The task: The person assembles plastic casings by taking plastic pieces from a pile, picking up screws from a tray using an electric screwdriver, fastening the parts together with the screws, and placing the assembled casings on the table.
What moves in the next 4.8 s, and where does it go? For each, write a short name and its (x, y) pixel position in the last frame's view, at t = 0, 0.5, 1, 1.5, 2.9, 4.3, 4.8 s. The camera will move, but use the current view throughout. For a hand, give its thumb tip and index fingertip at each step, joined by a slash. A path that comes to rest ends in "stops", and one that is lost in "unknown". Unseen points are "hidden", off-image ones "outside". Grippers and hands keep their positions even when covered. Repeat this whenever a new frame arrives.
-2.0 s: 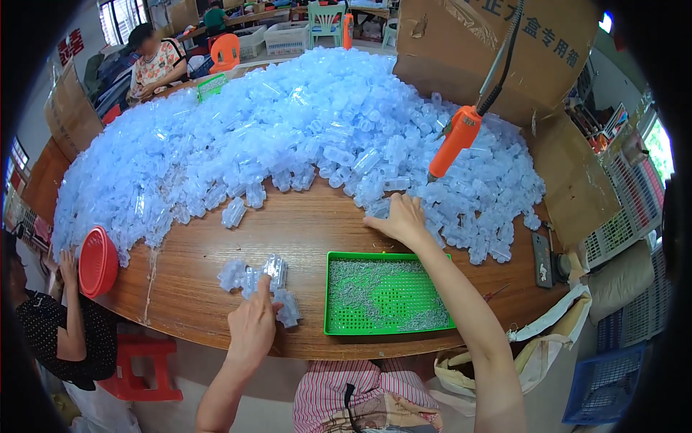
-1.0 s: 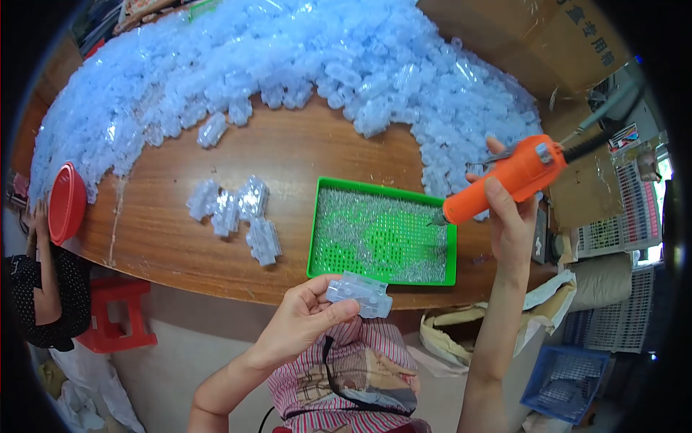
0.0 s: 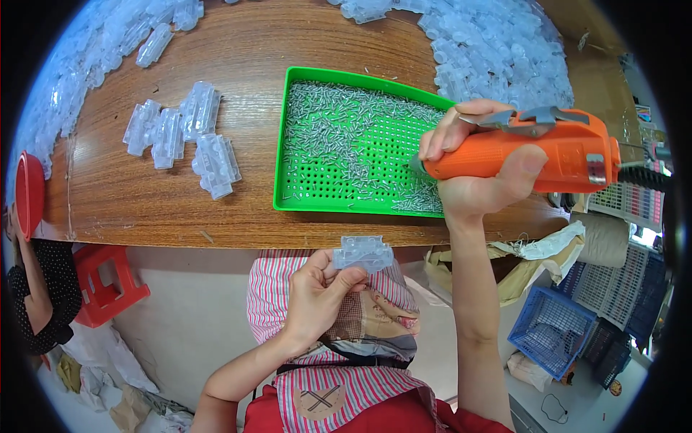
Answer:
orange electric screwdriver: (521, 155) (503, 342) (478, 337) (444, 351) (538, 33) (547, 87) (532, 157)
clear plastic casing: (362, 254) (371, 252) (378, 249) (386, 257) (185, 203) (172, 188) (172, 188)
clear plastic casing: hidden hidden hidden hidden hidden (357, 267) (364, 252)
left hand: (355, 266)/(355, 257) (366, 264)/(361, 255) (369, 264)/(365, 254) (375, 270)/(366, 261) (173, 209)/(158, 185) (344, 274)/(356, 259) (360, 264)/(367, 253)
right hand: (548, 163)/(458, 103) (491, 419)/(464, 304) (457, 419)/(428, 294) (422, 419)/(409, 309) (409, 29)/(411, 2) (587, 78)/(544, 44) (569, 162)/(474, 106)

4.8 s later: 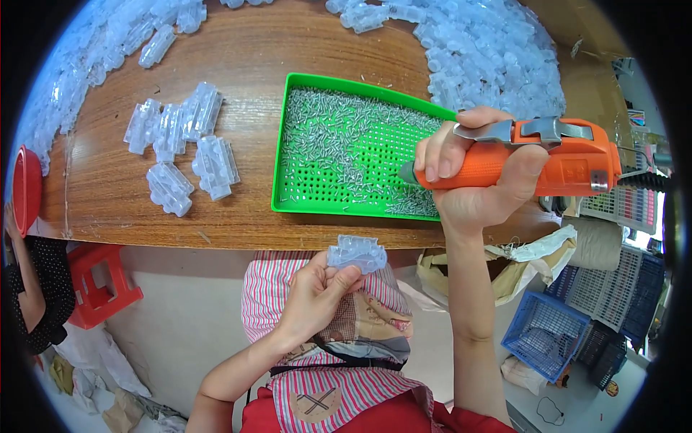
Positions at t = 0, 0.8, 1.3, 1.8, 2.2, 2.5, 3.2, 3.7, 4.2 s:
orange electric screwdriver: (519, 160) (529, 233) (469, 329) (433, 354) (413, 329) (408, 332) (393, 353) (432, 338) (557, 128)
clear plastic casing: (357, 254) (364, 254) (366, 252) (368, 258) (377, 269) (370, 267) (377, 258) (375, 250) (379, 258)
left hand: (353, 266)/(359, 256) (360, 268)/(355, 257) (364, 268)/(359, 255) (363, 271)/(356, 256) (373, 281)/(365, 268) (366, 278)/(359, 263) (372, 274)/(362, 262) (370, 264)/(362, 257) (372, 278)/(377, 252)
right hand: (552, 162)/(461, 112) (590, 279)/(512, 185) (476, 405)/(440, 306) (414, 415)/(404, 321) (420, 431)/(417, 333) (422, 426)/(414, 326) (396, 412)/(397, 327) (432, 367)/(421, 267) (543, 111)/(504, 81)

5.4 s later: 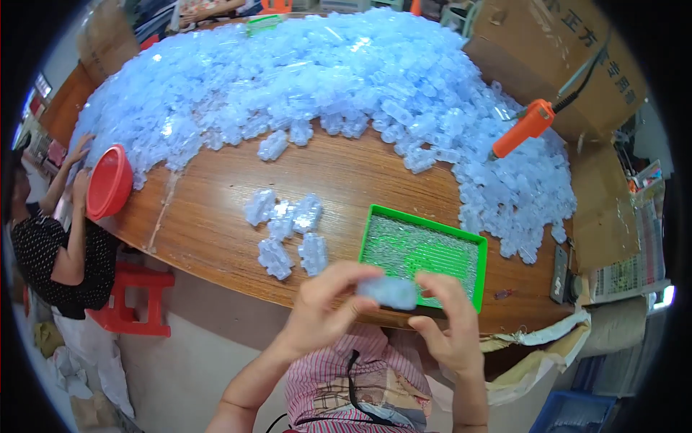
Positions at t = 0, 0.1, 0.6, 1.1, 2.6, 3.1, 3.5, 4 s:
orange electric screwdriver: (523, 129) (523, 129) (523, 129) (523, 129) (512, 253) (494, 254) (487, 259) (462, 347)
clear plastic casing: (387, 292) (291, 234) (244, 234) stops
clear plastic casing: (419, 160) (419, 160) (419, 160) (428, 162) (376, 353) (375, 361) (393, 348) (403, 334)
left hand: (363, 295)/(363, 267) (280, 233)/(278, 217) (238, 217)/(233, 201) unknown
right hand: (409, 318)/(426, 275) (439, 279)/(458, 234) (434, 188)/(438, 161) (421, 167)/(430, 159) (534, 256)/(483, 237) (521, 259)/(469, 238) (511, 267)/(463, 241) (500, 410)/(469, 348)

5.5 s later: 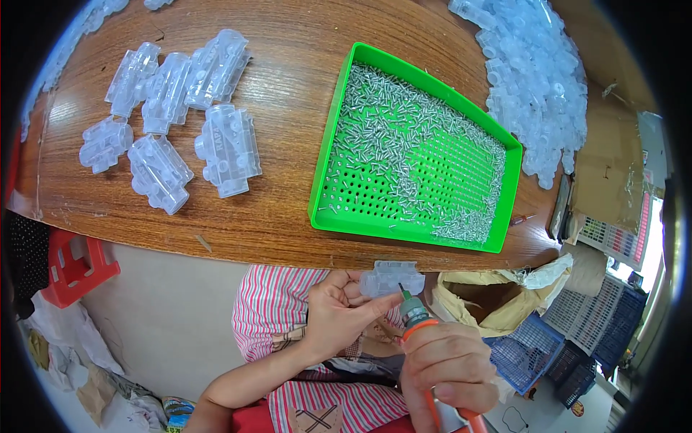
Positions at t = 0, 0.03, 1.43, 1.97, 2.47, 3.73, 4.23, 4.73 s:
green screw tray: (415, 154) (415, 154) (415, 154) (415, 154) (415, 154) (415, 154) (432, 136) (404, 127)
clear plastic casing: (391, 280) (391, 280) (412, 293) (434, 283) (391, 269) (173, 121) stops
left hand: (389, 297)/(376, 277) (389, 296)/(375, 277) (393, 312)/(417, 257) (404, 305)/(413, 215) (365, 279)/(362, 204) unknown
right hand: outside/(445, 397) outside/(444, 396) (509, 317)/(591, 228) (454, 315)/(471, 263) (451, 290)/(440, 233) (397, 166)/(382, 128) (420, 206)/(414, 196) (506, 196)/(504, 187)

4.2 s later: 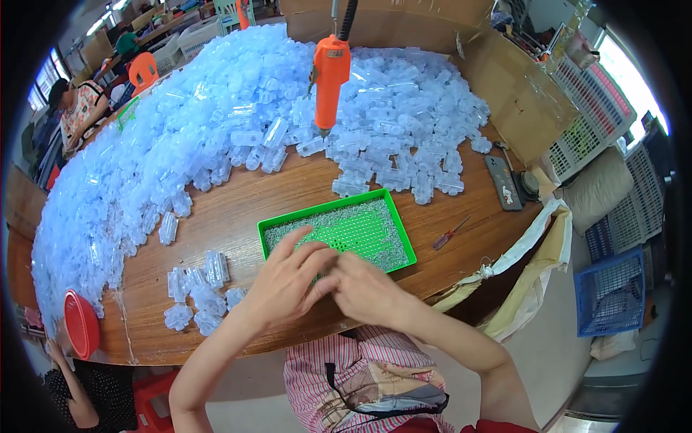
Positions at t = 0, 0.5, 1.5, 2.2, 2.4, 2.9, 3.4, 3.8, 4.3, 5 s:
orange electric screwdriver: (330, 82) (330, 82) (330, 82) (330, 82) (330, 82) (373, 175) (354, 216) (344, 223) (355, 294) (311, 321)
clear plastic casing: hidden hidden (390, 171) (354, 292) (349, 295) (355, 290) (357, 288) stops
left hand: (335, 284)/(330, 252) (317, 302)/(340, 278) (325, 299)/(334, 254) (343, 299)/(337, 276) (342, 303)/(327, 270) (352, 303)/(341, 282) (358, 298)/(349, 280) stops
right hand: (337, 287)/(334, 283) (387, 242)/(388, 237) (393, 168)/(400, 171) (375, 252)/(371, 219) (393, 154)/(424, 115) (375, 176)/(362, 169) (404, 211)/(368, 202) (398, 209)/(362, 203) (454, 354)/(380, 275) (379, 394)/(348, 311)

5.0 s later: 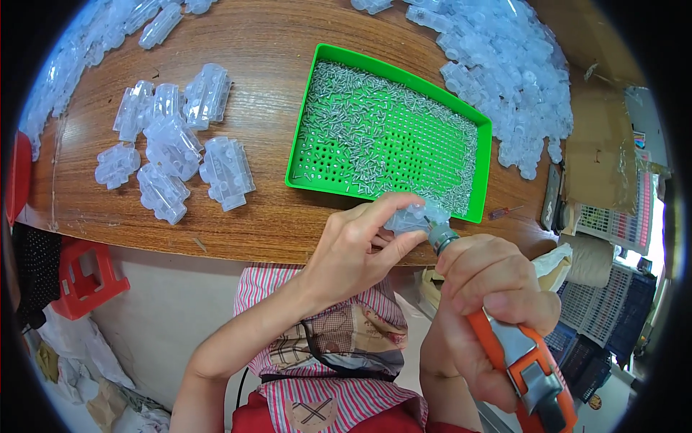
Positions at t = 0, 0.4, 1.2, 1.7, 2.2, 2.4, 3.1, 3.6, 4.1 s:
orange electric screwdriver: (506, 341) (530, 348) (652, 137) hidden hidden hidden hidden (605, 52) (645, 170)
clear plastic casing: (416, 218) (418, 217) (226, 107) (222, 111) (217, 116) stops
clear plastic casing: (463, 83) (463, 83) (463, 83) (455, 55) (463, 158) (448, 174) (426, 208) (419, 213) (415, 209)
left hand: (420, 238)/(415, 202) (418, 236)/(416, 199) (217, 129)/(199, 88) (289, 92)/(290, 20) (446, 183)/(457, 92) (422, 210)/(441, 144) (438, 265)/(438, 185) (426, 239)/(428, 200) (407, 236)/(419, 194)
right hand: (482, 432)/(500, 306) (505, 413)/(517, 263) (571, 120)/(617, 126) (451, 68)/(466, 49) (469, 206)/(488, 148) (599, 156)/(606, 149) (417, 237)/(455, 202) (576, 41)/(581, 33) (594, 127)/(546, 108)

